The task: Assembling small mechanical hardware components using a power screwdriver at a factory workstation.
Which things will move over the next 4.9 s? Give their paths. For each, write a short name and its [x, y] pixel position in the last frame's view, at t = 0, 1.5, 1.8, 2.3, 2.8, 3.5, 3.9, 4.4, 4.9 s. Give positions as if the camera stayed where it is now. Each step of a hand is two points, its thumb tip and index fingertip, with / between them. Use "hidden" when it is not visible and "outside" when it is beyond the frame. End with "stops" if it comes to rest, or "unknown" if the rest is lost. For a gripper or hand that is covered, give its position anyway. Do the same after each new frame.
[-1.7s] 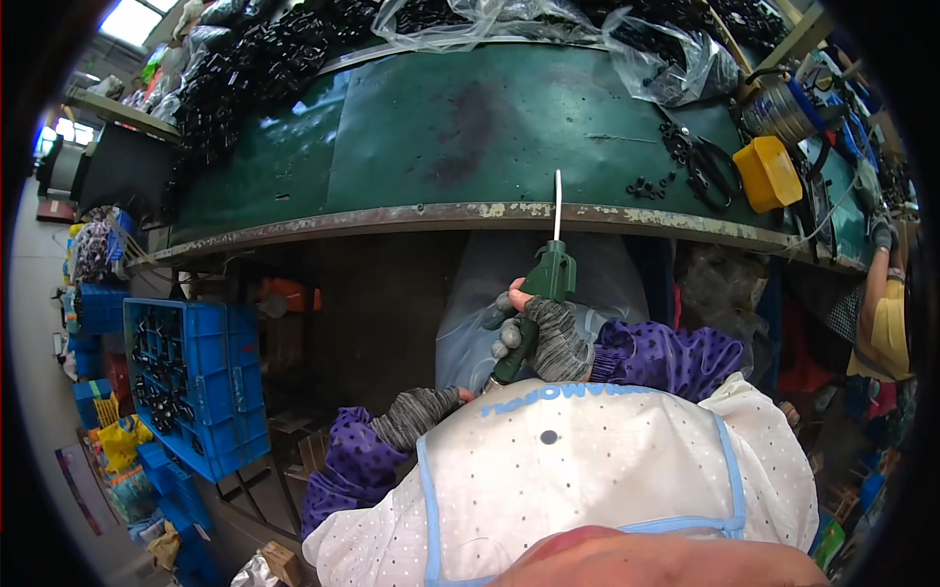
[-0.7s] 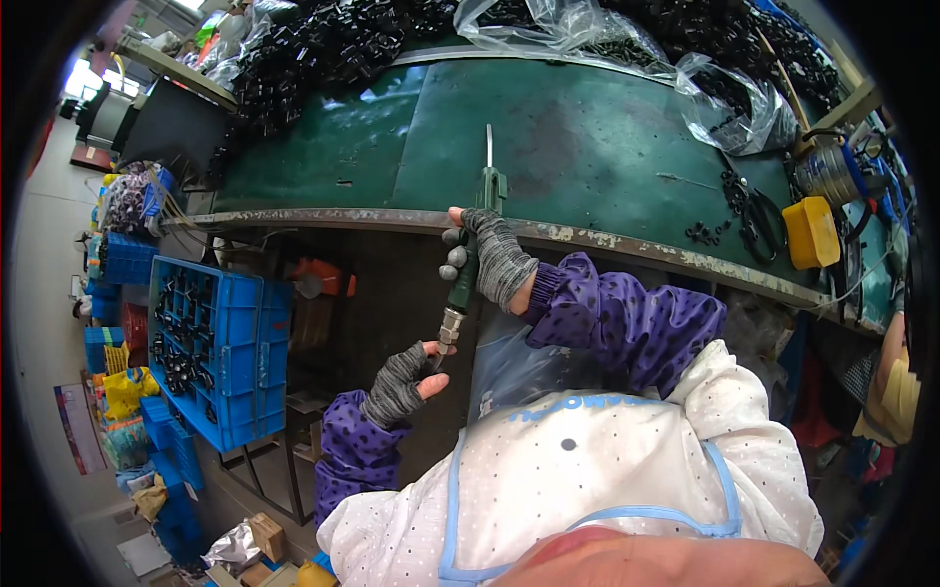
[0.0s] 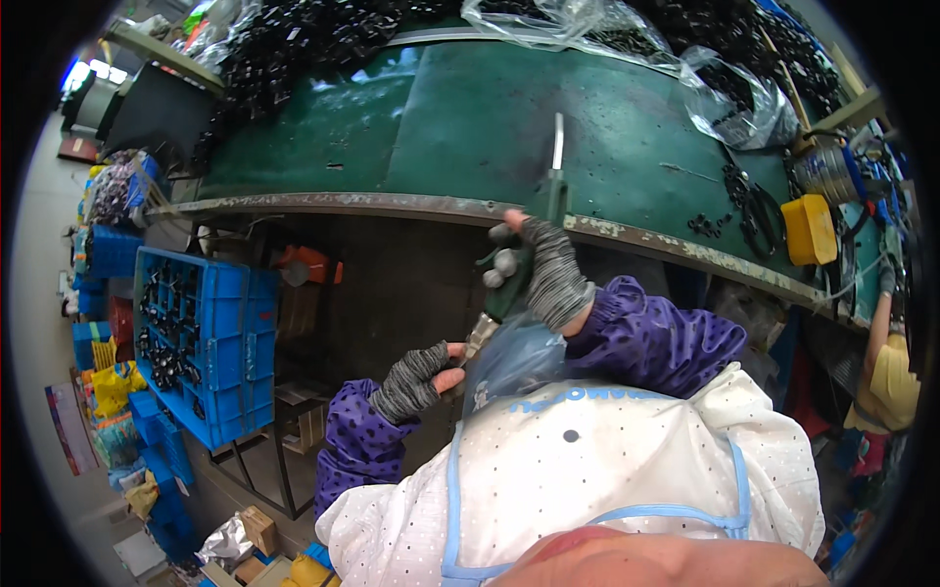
green air blow gun: [535, 242] [323, 233] [312, 278] [214, 421] [220, 416] [221, 436] [214, 417] stops
bunch of black plastic housings: [301, 37] [301, 37] [301, 37] [301, 37] [301, 37] [301, 37] [301, 37] [327, 39] [298, 40]
left hand: [465, 382]/[471, 358] [395, 293]/[403, 273] [359, 296]/[366, 283] [232, 409]/[241, 413] [228, 411]/[244, 411] [250, 414]/[257, 417] [222, 250]/[210, 254] [250, 87]/[253, 97] [273, 79]/[275, 73]
right hand: [508, 213]/[502, 225] [315, 243]/[321, 252] [304, 299]/[314, 276] [384, 281]/[381, 255] [406, 282]/[405, 263] [412, 276]/[412, 263] [421, 172]/[420, 159] outside [317, 41]/[327, 28]

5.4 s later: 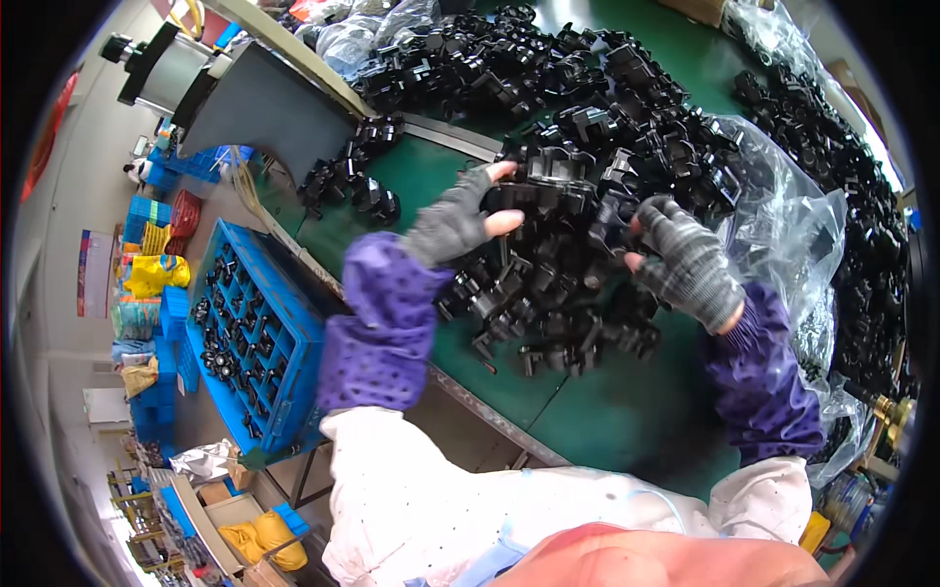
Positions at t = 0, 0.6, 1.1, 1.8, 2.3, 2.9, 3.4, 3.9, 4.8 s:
bunch of black plastic housings: [558, 264] [748, 339] [583, 323] [597, 367] stops
handful of small black pins: hidden hidden hidden hidden [786, 262] [715, 410] [713, 395] [688, 434] [679, 450]
black plastic housing: hidden [680, 375] [680, 375] [680, 375] [680, 375] [680, 375] [680, 375] [680, 375] [730, 435]
left hand: [503, 207]/[498, 165] [396, 160]/[379, 149] [441, 172]/[417, 150] [466, 223]/[454, 191] [728, 416]/[742, 410] [713, 364]/[735, 371] [709, 363]/[720, 369] [691, 383]/[696, 383] [694, 425]/[710, 408]
right hand: [631, 256]/[636, 220] outside [776, 268]/[768, 251] [729, 255]/[731, 227] [768, 254]/[766, 252] [707, 430]/[720, 406] [778, 292]/[783, 266] [691, 445]/[698, 428] [726, 450]/[739, 423]

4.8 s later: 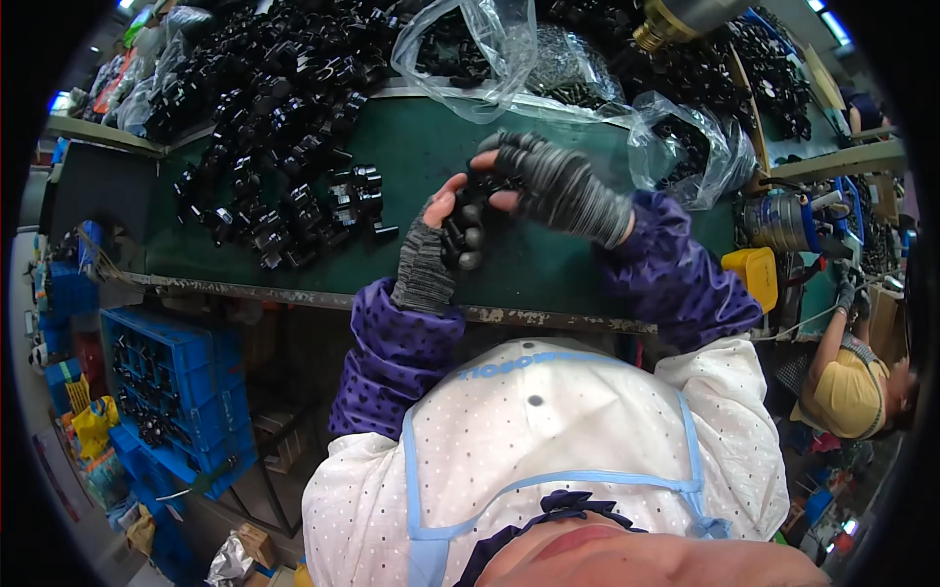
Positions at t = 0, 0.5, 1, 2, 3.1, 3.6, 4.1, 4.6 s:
handful of small black pins: [457, 232] [481, 264] hidden hidden hidden hidden hidden hidden
black plastic housing: [486, 183] [510, 176] [510, 176] [518, 183] [539, 208] [519, 223] [517, 239] [517, 239]
left hand: [444, 197]/[463, 181] [478, 234]/[498, 229] [521, 289]/[519, 296] [501, 204]/[493, 200] [513, 216]/[507, 204] [481, 184]/[490, 184] [474, 242]/[478, 253] [376, 217]/[365, 200]
right hand: [498, 201]/[479, 165] [520, 230]/[516, 210] [523, 302]/[516, 279] [540, 198]/[542, 187] [563, 218]/[567, 204] [506, 197]/[504, 172] [501, 254]/[493, 238] [448, 191]/[450, 183]

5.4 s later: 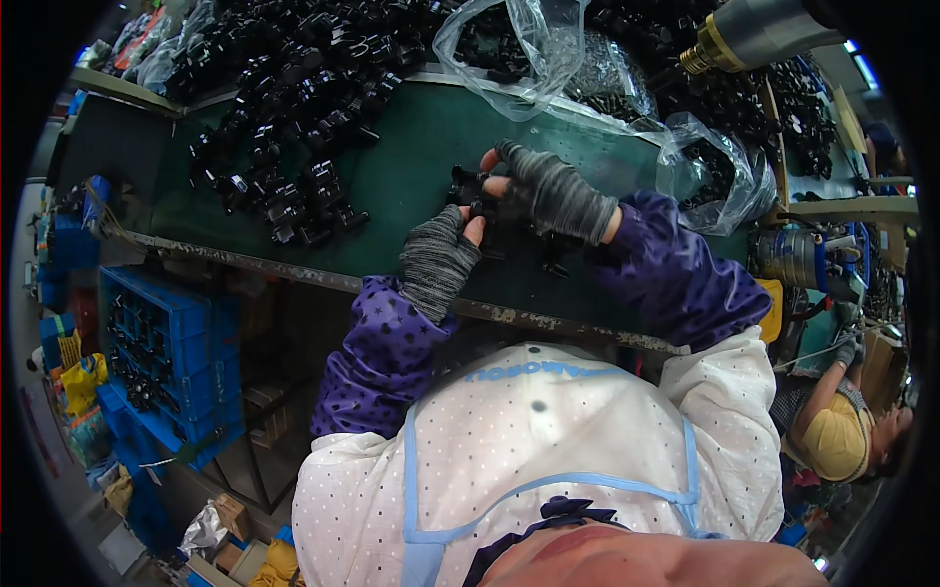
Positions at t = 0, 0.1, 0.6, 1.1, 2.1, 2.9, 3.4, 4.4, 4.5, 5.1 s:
black plastic housing: [474, 195] [476, 195] [501, 267] stops
black plastic housing: [326, 191] [326, 191] [326, 191] [326, 191] [326, 191] [408, 200] [438, 205] [453, 229] stops
left hand: [477, 218]/[471, 210] [474, 217]/[467, 208] [488, 230]/[480, 218] [434, 153]/[467, 160] [466, 231]/[464, 221] [403, 219]/[409, 217] [444, 230]/[442, 226] [438, 184]/[457, 197] [439, 164]/[455, 174] [370, 204]/[378, 211]
right hand: [490, 188]/[490, 169] [498, 200]/[502, 178] [478, 202]/[470, 171] [455, 216]/[452, 174] [480, 234]/[471, 219] [431, 188]/[424, 174] [470, 208]/[465, 183] [457, 210]/[448, 189] [456, 188]/[441, 170] [413, 153]/[394, 152]

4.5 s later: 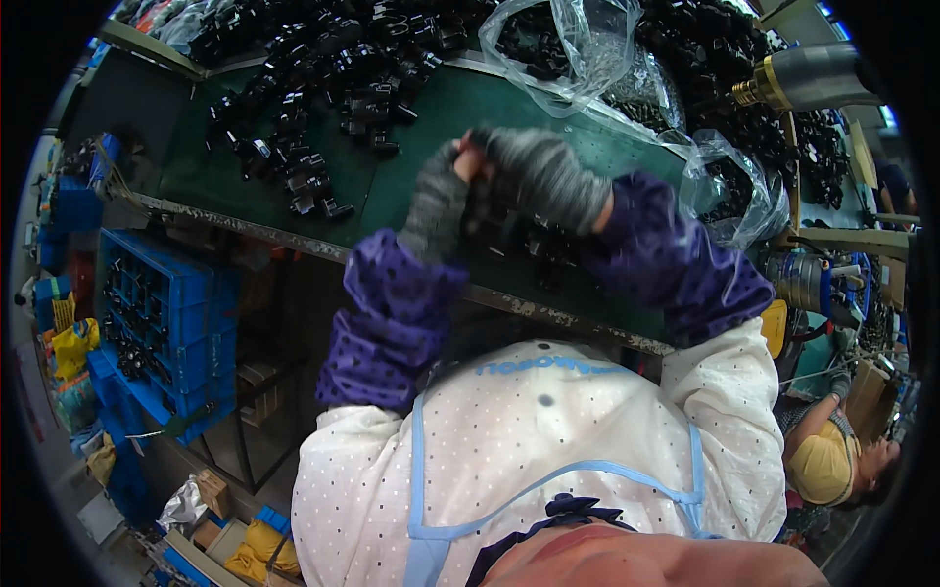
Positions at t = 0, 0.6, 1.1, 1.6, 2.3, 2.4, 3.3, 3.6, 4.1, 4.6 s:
black plastic housing: [308, 185] [308, 185] [308, 185] [306, 181] [418, 182] [421, 183] [431, 200] [451, 206] stops
left hand: [475, 150]/[488, 162] [398, 184]/[404, 192] [415, 194]/[429, 214] [352, 204]/[337, 194] [424, 197]/[431, 208] [429, 200]/[435, 214] [359, 173]/[409, 179] [371, 138]/[435, 140] [428, 176]/[437, 205] [402, 138]/[393, 129]
right hand: [487, 176]/[474, 157] [442, 139]/[422, 136] [449, 210]/[428, 196] [431, 181]/[428, 172] [443, 181]/[435, 165] [447, 189]/[437, 172] [451, 202]/[441, 174] [428, 196]/[408, 171] [452, 193]/[439, 171] [439, 135]/[440, 124]

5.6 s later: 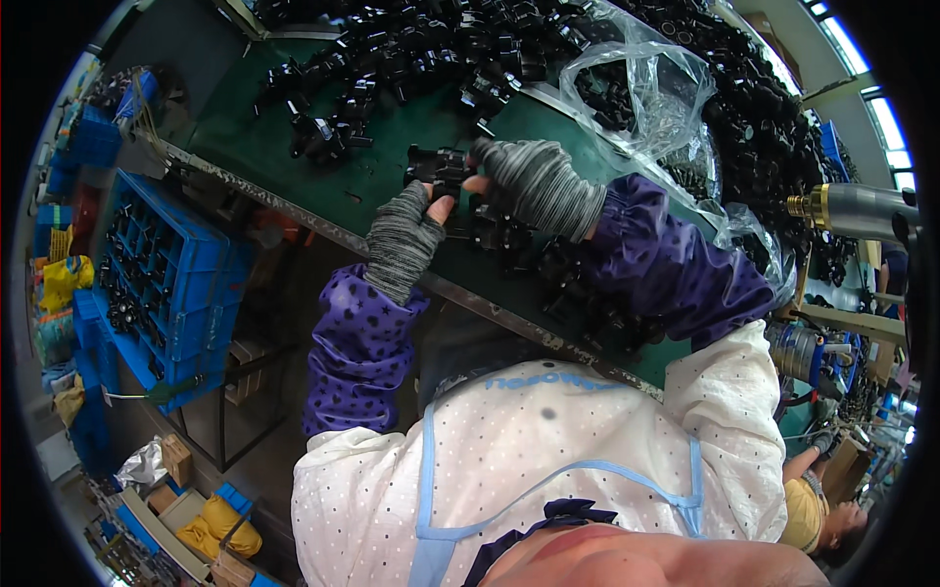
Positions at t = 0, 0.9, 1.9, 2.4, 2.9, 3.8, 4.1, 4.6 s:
black plastic housing: [486, 92] [486, 92] [490, 90] [538, 133] [559, 151] [581, 186] [587, 176] [587, 176]
left hand: [447, 197]/[439, 192] [475, 155]/[506, 172] [495, 93]/[479, 87] [537, 151]/[526, 158] [563, 178]/[547, 169] [563, 154]/[563, 182] [572, 174]/[562, 200] [524, 90]/[533, 74]
right hand: [471, 173]/[470, 162] [512, 189]/[506, 163] [562, 123]/[565, 117] [564, 130]/[564, 122] [588, 160]/[588, 162] [571, 178]/[576, 148] [581, 196]/[566, 183] [567, 143]/[565, 140]

